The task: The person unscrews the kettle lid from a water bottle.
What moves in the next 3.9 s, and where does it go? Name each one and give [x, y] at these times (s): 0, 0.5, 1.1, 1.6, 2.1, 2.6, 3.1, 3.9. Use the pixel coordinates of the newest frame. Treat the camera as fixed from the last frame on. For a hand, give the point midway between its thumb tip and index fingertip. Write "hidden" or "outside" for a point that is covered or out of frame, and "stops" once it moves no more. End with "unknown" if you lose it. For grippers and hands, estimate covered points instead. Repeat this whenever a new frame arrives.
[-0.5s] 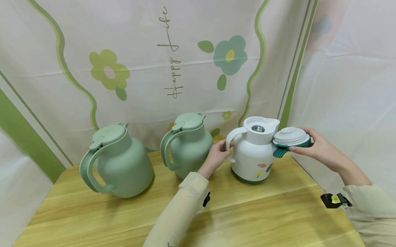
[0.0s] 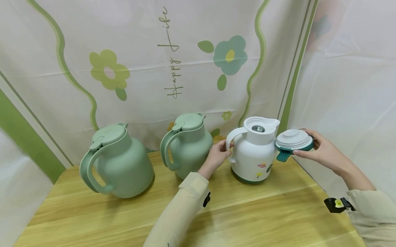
white and teal kettle lid: [294, 142] [296, 149] [294, 157] [289, 167] [285, 174] [283, 177] stops
right hand: [300, 140] [305, 148] [301, 158] [296, 169] [290, 177] [290, 181] [291, 183] [292, 167]

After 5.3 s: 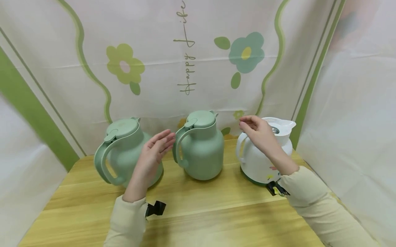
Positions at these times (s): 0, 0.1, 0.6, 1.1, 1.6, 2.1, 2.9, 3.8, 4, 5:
left hand: [168, 135] [164, 132] [167, 135] [180, 144] [180, 146] [180, 146] [178, 145] [176, 143] stops
right hand: [241, 121] [234, 119] [209, 115] [200, 117] [197, 118] [195, 117] stops

